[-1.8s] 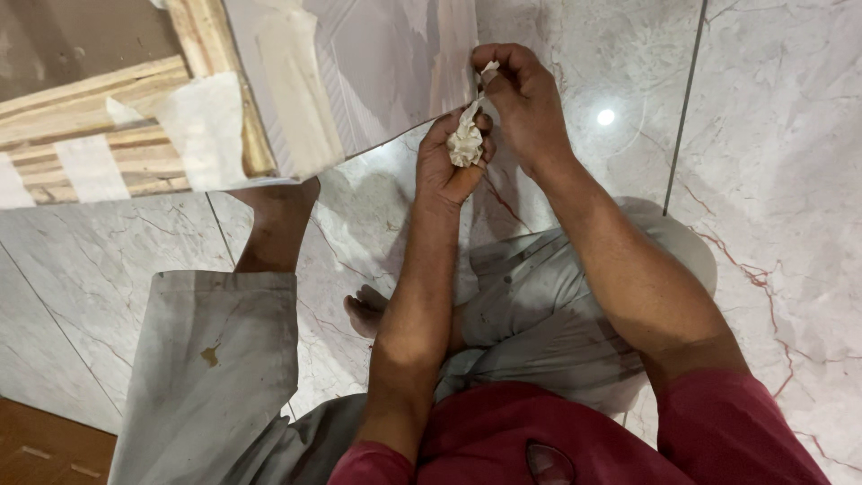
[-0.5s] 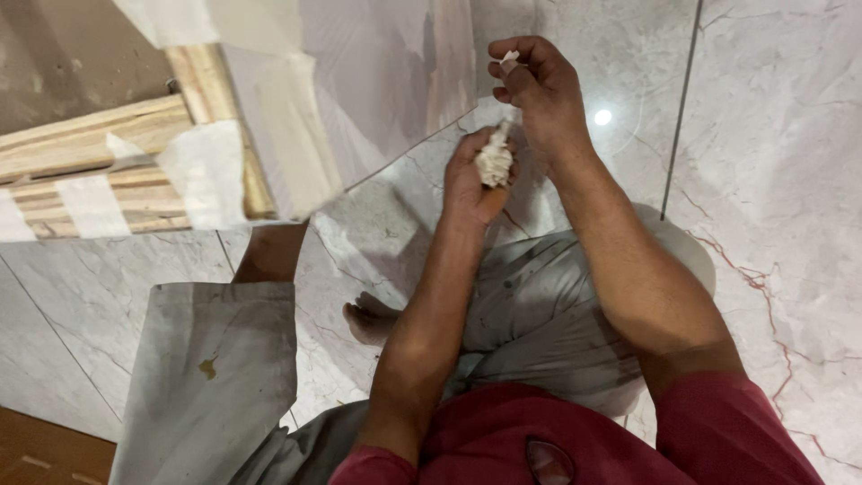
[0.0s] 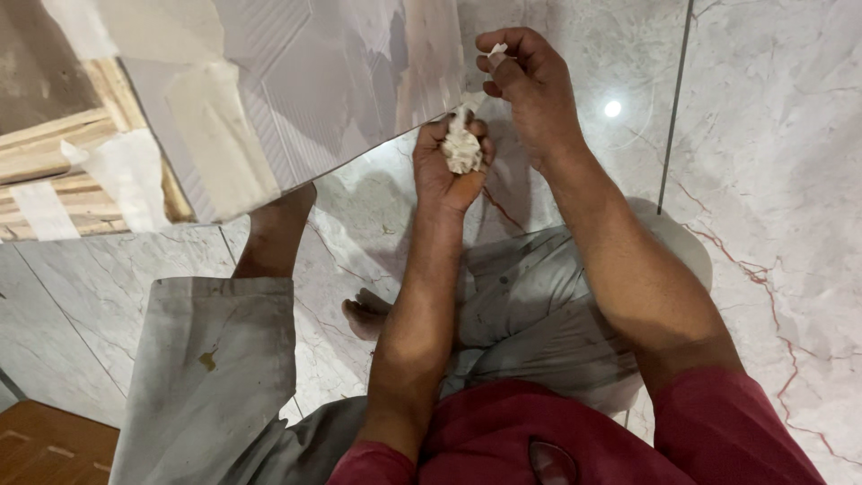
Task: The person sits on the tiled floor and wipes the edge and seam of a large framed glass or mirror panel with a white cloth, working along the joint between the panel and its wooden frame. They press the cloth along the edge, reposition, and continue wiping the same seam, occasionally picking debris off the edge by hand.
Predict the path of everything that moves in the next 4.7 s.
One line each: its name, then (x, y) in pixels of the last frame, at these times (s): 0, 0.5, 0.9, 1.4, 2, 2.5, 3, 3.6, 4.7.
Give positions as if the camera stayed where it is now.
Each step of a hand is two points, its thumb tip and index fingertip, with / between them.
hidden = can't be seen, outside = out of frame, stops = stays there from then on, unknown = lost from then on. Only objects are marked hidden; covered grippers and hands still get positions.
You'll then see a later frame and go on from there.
crumpled white wad of masking tape: (462, 148) (452, 149) (455, 148) (454, 150) (455, 148) (429, 145) (437, 148) (474, 144) (468, 175)
small white scrap of tape: (497, 51) (501, 45) (495, 50) (490, 56) (480, 69) (475, 91) (467, 85) (460, 91) hidden
left hand: (450, 123)/(467, 120) (427, 120)/(450, 115) (429, 124)/(446, 118) (431, 124)/(446, 118) (437, 124)/(452, 116) (448, 121)/(438, 119) (454, 126)/(447, 126) (487, 124)/(479, 112) (451, 150)/(460, 151)
right hand: (498, 63)/(483, 46) (501, 57)/(488, 42) (496, 64)/(484, 49) (490, 68)/(477, 56) (481, 83)/(471, 66) (483, 97)/(461, 77) (471, 99)/(467, 72) (475, 100)/(477, 99) (479, 86)/(486, 80)

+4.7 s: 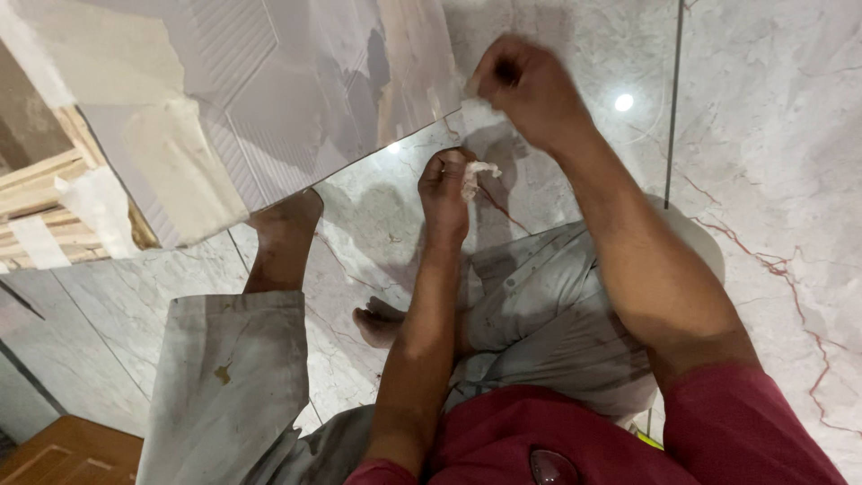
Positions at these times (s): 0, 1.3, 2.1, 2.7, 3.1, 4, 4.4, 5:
crumpled white wad of masking tape: (471, 179) (452, 177) stops
left hand: (452, 155)/(462, 156) (468, 164)/(467, 162) stops
right hand: (474, 90)/(481, 83) (448, 99)/(443, 93) (442, 104)/(443, 61) (449, 91)/(442, 43) (457, 67)/(449, 40) (442, 94)/(431, 65) (466, 109)/(447, 73) (462, 123)/(457, 122)

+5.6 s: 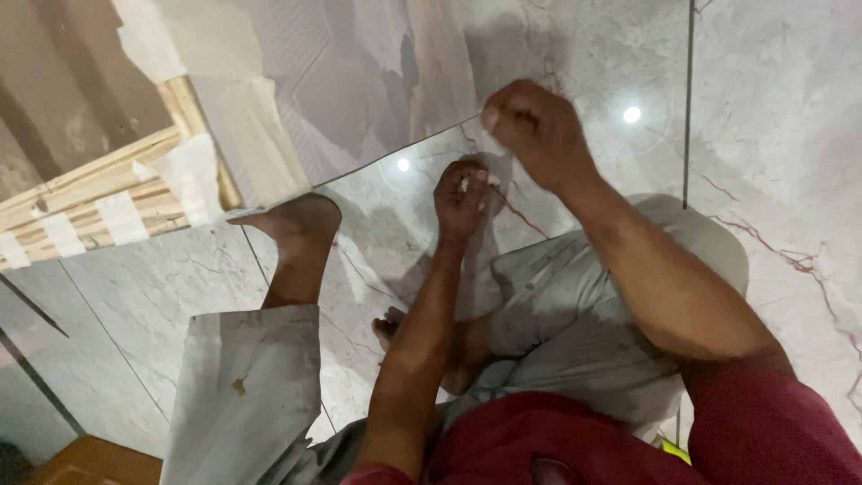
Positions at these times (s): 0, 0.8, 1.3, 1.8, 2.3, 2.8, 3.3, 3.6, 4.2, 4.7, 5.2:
crumpled white wad of masking tape: (466, 183) (463, 185) (463, 185) (455, 177) (454, 179) (457, 179) (458, 182) (458, 180) (483, 180) (458, 199) (486, 181)
left hand: (481, 175)/(479, 171) (476, 177)/(475, 177) (477, 175)/(476, 173) (471, 165)/(469, 166) (470, 168)/(468, 170) (473, 168)/(472, 170) (473, 172)/(474, 172) (475, 168)/(476, 169) (472, 153)/(478, 157) (442, 165)/(442, 139) (461, 169)/(489, 163)
right hand: (485, 132)/(492, 141) (468, 76)/(469, 66) (467, 77)/(465, 71) (459, 74)/(458, 67) (456, 81)/(460, 77) (485, 73)/(493, 73) (466, 68)/(465, 70) (495, 53)/(485, 37) (440, 90)/(463, 102) (453, 162)/(443, 148) (497, 187)/(486, 153)

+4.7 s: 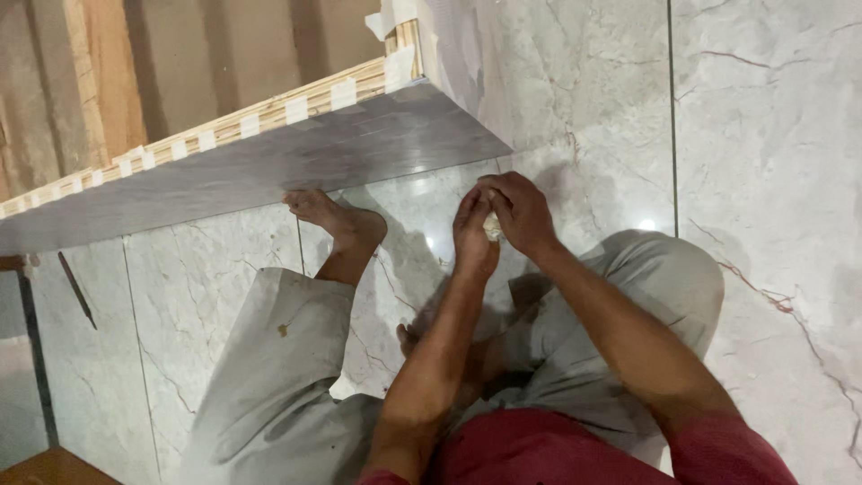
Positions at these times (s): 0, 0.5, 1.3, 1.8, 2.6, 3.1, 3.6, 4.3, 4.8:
crumpled white wad of masking tape: (492, 225) (516, 215) (545, 225) (767, 214) hidden hidden hidden outside hidden
left hand: (482, 199)/(484, 182) (498, 201)/(519, 204) (531, 224)/(531, 187) (443, 196)/(440, 191) (412, 50)/outside (372, 112)/(322, 35) (375, 123)/(328, 48) (367, 223)/(309, 250) (497, 37)/(430, 61)
right hand: (493, 191)/(486, 180) (525, 218)/(518, 195) (538, 221)/(525, 200) (791, 190)/(770, 195) unknown

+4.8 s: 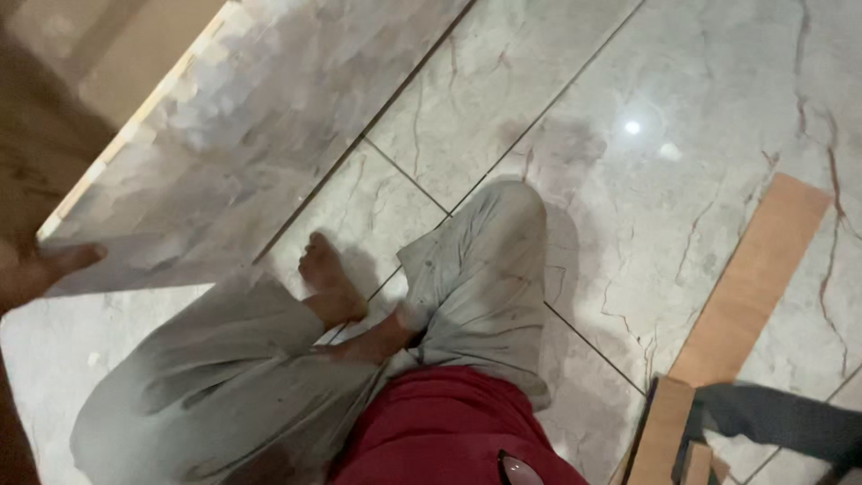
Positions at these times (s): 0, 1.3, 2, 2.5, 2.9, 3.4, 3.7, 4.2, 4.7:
crumpled white wad of masking tape: hidden (643, 140) (344, 210) (342, 215) (340, 222) stops
right hand: (613, 413)/(642, 421) (623, 145)/(630, 133) (346, 224)/(335, 215) (344, 229)/(333, 220) (342, 235)/(332, 226) (339, 235)/(329, 226) (339, 237)/(330, 228) (340, 237)/(331, 228) (345, 234)/(336, 228)

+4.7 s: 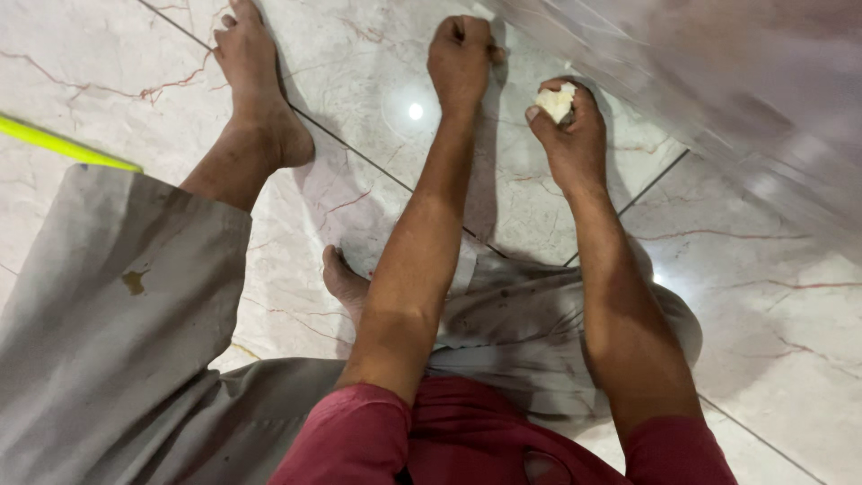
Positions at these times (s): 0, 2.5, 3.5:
crumpled white wad of masking tape: (555, 102) (587, 104) (594, 106)
left hand: (477, 17)/(485, 28) (528, 27)/(530, 41) (550, 64)/(554, 83)
right hand: (533, 113)/(544, 90) (580, 95)/(584, 84) (591, 92)/(595, 76)

